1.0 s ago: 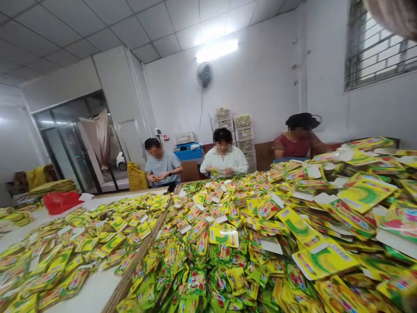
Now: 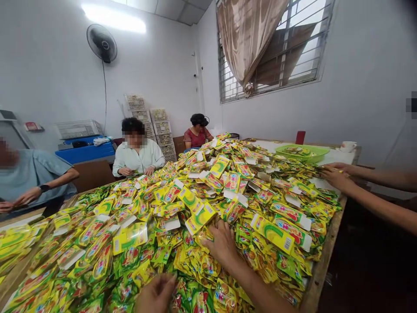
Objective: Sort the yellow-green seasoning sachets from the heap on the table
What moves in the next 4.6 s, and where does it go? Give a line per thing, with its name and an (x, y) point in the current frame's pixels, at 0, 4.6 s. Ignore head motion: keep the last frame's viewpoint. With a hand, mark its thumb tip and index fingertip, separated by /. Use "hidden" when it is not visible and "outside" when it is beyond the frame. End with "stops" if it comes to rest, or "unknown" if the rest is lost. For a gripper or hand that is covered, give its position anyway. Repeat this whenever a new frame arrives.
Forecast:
right hand: (204, 240)/(209, 237) (178, 299)/(175, 277)

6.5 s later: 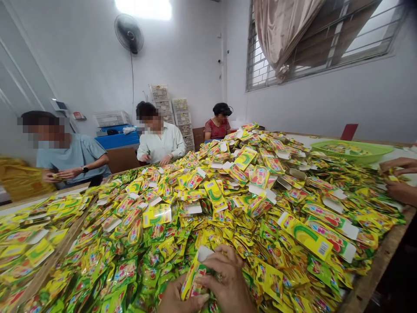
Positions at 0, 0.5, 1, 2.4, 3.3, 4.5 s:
yellow-green carton with watermelon print: (157, 215) (157, 215) (157, 215) (157, 215) (168, 240) (181, 282)
small green sachet: hidden hidden hidden (187, 274) (200, 257) (203, 261)
right hand: (197, 282)/(198, 278) (198, 285)/(200, 287) (193, 246)/(184, 228) (191, 268)/(195, 275) (201, 251)/(201, 247) (201, 262)/(199, 257)

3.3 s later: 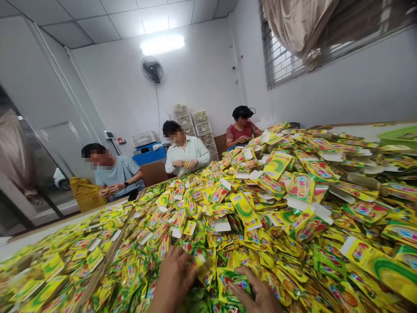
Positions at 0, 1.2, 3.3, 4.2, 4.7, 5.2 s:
yellow-green carton with watermelon print: (195, 260) outside hidden hidden hidden hidden
left hand: (195, 264)/(193, 258) (214, 305)/outside (148, 229)/(136, 227) (205, 294)/(195, 280) unknown
right hand: (233, 280)/(233, 274) (235, 295)/(232, 287) (234, 266)/(223, 252) (236, 276)/(228, 267) (235, 269)/(230, 270) (232, 277)/(235, 280)

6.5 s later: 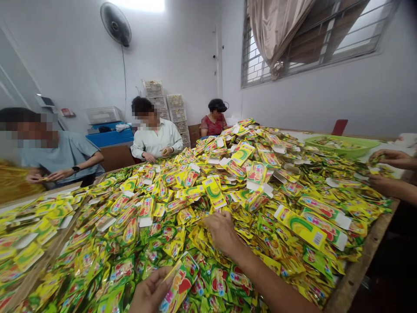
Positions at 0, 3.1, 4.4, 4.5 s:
right hand: (210, 226)/(204, 229) (229, 280)/(216, 260) (190, 285)/(202, 269) (190, 289)/(199, 274)

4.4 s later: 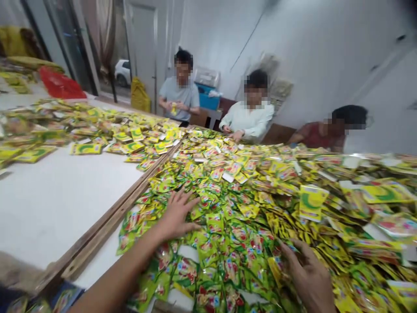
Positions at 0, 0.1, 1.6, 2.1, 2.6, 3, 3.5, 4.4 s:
yellow-green carton with watermelon print: hidden hidden hidden (242, 172) (261, 236) (271, 239) (268, 243) (269, 242)
small green sachet: hidden hidden (285, 236) (281, 238) (278, 241) (297, 237) (278, 239) hidden
left hand: (201, 228)/(201, 200) (203, 231)/(204, 212) unknown
right hand: (282, 245)/(286, 244) (282, 247)/(282, 245) (292, 231)/(286, 227) unknown

